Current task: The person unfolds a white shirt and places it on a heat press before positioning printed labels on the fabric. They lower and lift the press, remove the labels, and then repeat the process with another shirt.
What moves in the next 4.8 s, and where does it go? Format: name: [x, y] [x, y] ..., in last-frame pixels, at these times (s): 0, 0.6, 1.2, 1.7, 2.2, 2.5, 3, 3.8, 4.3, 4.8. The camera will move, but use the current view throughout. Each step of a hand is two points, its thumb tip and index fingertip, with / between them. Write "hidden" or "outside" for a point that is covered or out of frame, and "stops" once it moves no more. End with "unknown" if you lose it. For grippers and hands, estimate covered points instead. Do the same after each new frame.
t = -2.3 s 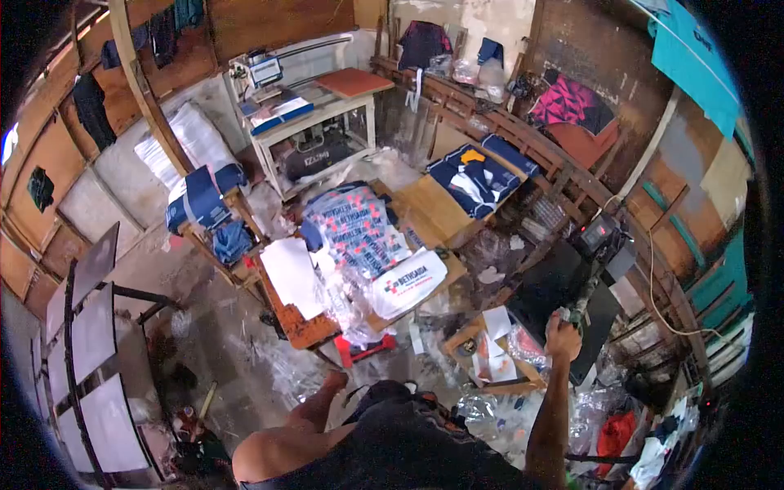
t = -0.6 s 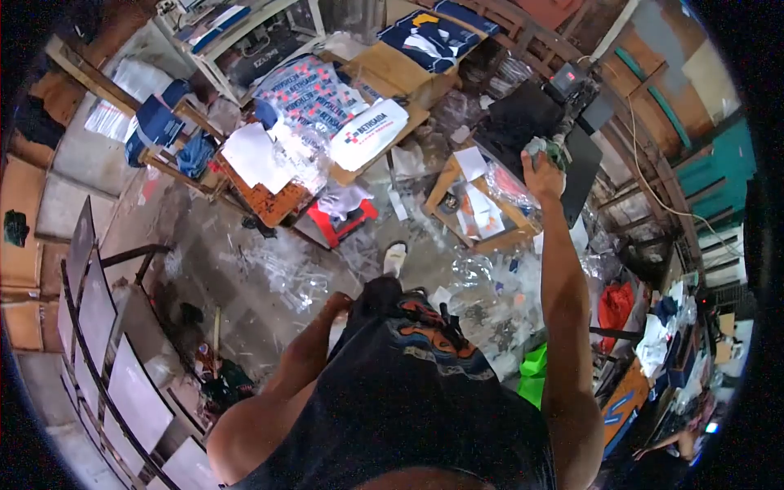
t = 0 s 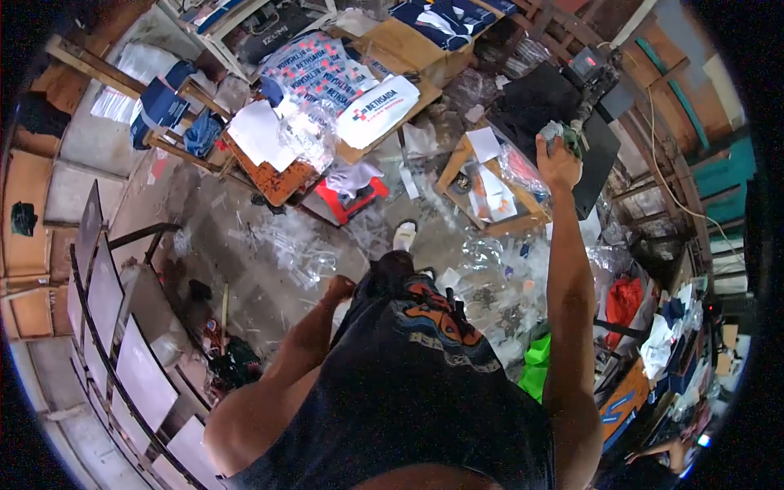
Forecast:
white cloth with colorful print: [352, 179] hidden hidden [348, 206] [330, 237] [339, 221] [388, 212] [390, 227] [377, 220] [393, 215]
left hand: [354, 283]/[351, 289] [349, 184]/[343, 190] [324, 194]/[325, 187] [338, 206]/[348, 205] [314, 227]/[327, 228] [324, 211]/[340, 206] [351, 197]/[351, 188] [368, 212]/[387, 212] [375, 203]/[386, 207] [393, 218]/[392, 214]
right hand: [538, 136]/[554, 141] [541, 138]/[561, 143] [541, 137]/[561, 141] [541, 136]/[561, 139] [539, 135]/[556, 135] [448, 169]/[446, 168] [406, 190]/[394, 190] [406, 212]/[412, 199] [390, 224]/[399, 204] [411, 197]/[404, 208]

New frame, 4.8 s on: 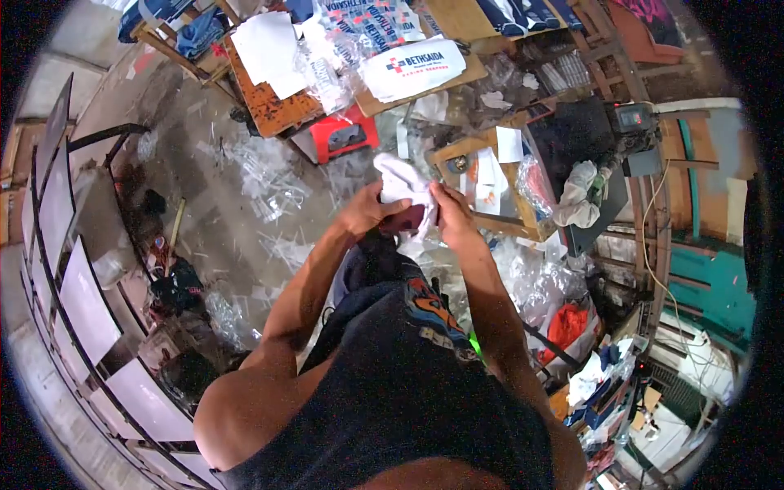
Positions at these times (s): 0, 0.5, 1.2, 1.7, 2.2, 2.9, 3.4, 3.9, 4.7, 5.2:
white cloth with colorful print: [405, 194] [418, 196] [382, 168] [363, 228] hidden hidden hidden hidden hidden hidden
white fabric scrap: hidden hidden [450, 207] [481, 283] [462, 291] [440, 299] [452, 331] [520, 273] [541, 311] [555, 376]
left hand: [410, 202]/[405, 192] [422, 191]/[402, 178] [354, 151]/[379, 145] [365, 206]/[369, 213] [330, 120]/[329, 118] [343, 137]/[334, 133] [391, 210]/[391, 204] [519, 245]/[524, 241] [547, 281]/[553, 285] [496, 284]/[508, 288]
right hand: [433, 183]/[420, 190] [452, 177]/[438, 176] [483, 208]/[454, 205] [485, 290]/[477, 284] [469, 309]/[465, 308] [471, 320]/[461, 320] [466, 285]/[466, 281] [557, 291]/[551, 280] [532, 327]/[541, 313] outside

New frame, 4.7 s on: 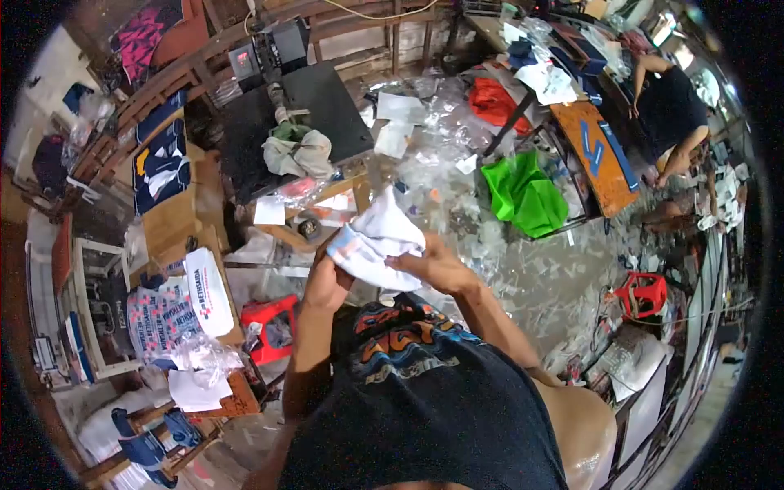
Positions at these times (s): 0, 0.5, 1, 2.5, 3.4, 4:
white fabric scrap: [380, 245] [406, 295] [470, 418] [419, 444] [168, 387] [150, 384]
left hand: [345, 240]/[357, 225] [348, 295]/[366, 268] [301, 327]/[310, 296] [288, 337]/[298, 314] [241, 308]/[247, 294] [236, 311]/[236, 300]
right hand: [390, 266]/[381, 247] outside/[451, 489] [442, 368]/[385, 347] [419, 428]/[392, 409] [172, 386]/[167, 380] [120, 389]/[129, 391]

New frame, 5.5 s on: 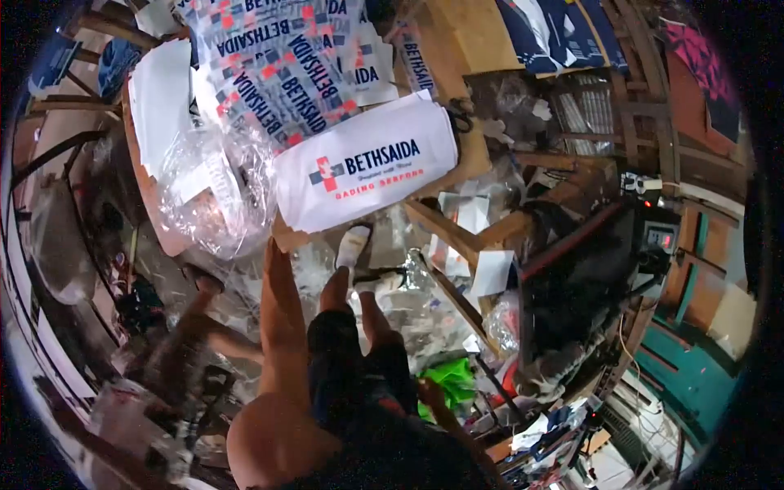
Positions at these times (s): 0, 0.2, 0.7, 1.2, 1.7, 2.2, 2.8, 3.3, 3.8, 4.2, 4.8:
black heat press lid with handle: [582, 288] [582, 288] [582, 288] [582, 288] [582, 288] [582, 288] [579, 301] [578, 298] [578, 303] [583, 309] [587, 318]
left hand: [299, 202]/[297, 195] [297, 204]/[292, 197] [295, 209]/[286, 205] [283, 207]/[272, 205] [335, 286]/[328, 284] [492, 320]/[496, 299] [577, 317]/[600, 290] [575, 306]/[597, 303] [564, 314]/[600, 304] [577, 326]/[600, 309] [574, 332]/[600, 299]
right hand: [414, 384]/[414, 379] [407, 390]/[408, 385] [409, 379]/[407, 380] [415, 380]/[418, 382] [416, 364]/[416, 364] [447, 375]/[451, 366] [552, 396]/[594, 398] [553, 371]/[593, 369] [554, 375]/[590, 365] [579, 381]/[613, 376] [561, 402]/[604, 383]

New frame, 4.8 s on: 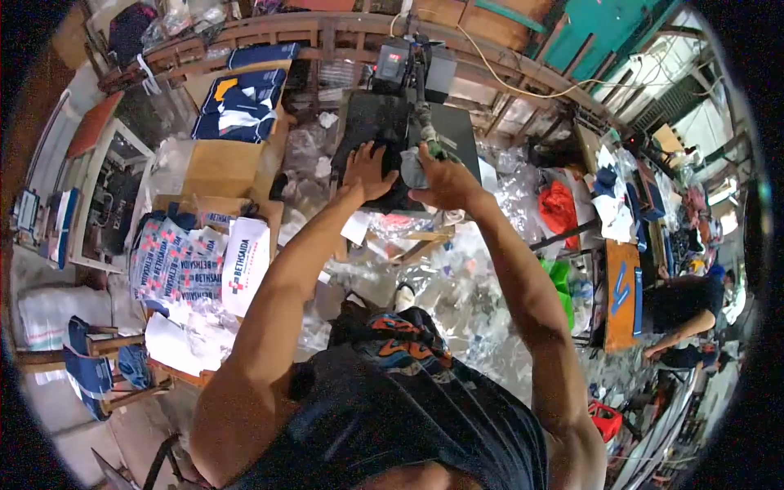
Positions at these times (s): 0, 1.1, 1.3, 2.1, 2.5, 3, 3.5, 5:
black heat press lid with handle: [407, 153] [422, 116] [430, 105] [413, 105] [419, 103] [430, 102] stops
small black cloth: hidden hidden hidden [423, 64] [462, 52] [489, 192] [432, 170] hidden
left hand: [395, 171]/[380, 144] [421, 106]/[402, 88] [439, 102]/[414, 96] [390, 66]/[399, 56] [397, 73]/[386, 79] [414, 74]/[399, 79] [409, 81]/[385, 83] [332, 172]/[330, 169]
right hand: [413, 198]/[429, 149] outside outside [410, 65]/[412, 53] [477, 34]/[463, 40] [503, 190]/[500, 186] [436, 200]/[437, 193] [461, 202]/[461, 199]

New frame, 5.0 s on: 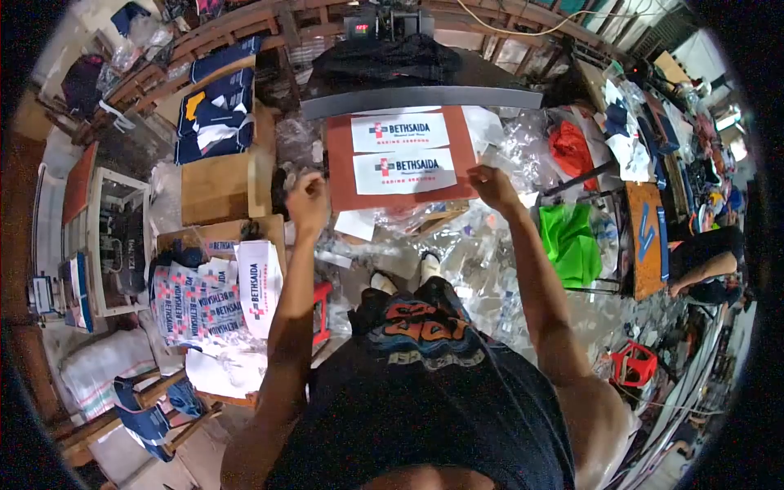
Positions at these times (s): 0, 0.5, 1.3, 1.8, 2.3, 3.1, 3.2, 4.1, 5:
white Bethsaida fabric panel: [404, 171] [404, 171] [404, 171] [404, 171] [404, 171] [404, 174] [404, 168] [399, 141] [299, 275]
white Bethsaida fabric panel: [399, 132] [402, 135] [400, 125] [395, 112] [398, 116] [397, 134] [397, 134] hidden hidden
left hand: [321, 180]/[318, 175] [361, 128]/[346, 117] [352, 114]/[340, 101] [362, 90]/[355, 75] [359, 99]/[352, 80] [366, 176]/[358, 174] [364, 174]/[354, 172] [372, 140]/[365, 126] [291, 313]/[288, 307]
right hand: [469, 177]/[470, 174] [437, 127]/[448, 117] [446, 112]/[446, 103] [432, 94]/[431, 83] [433, 97]/[432, 83] [439, 165]/[440, 152] [445, 159]/[445, 152] [427, 128]/[425, 106] [295, 247]/[288, 227]

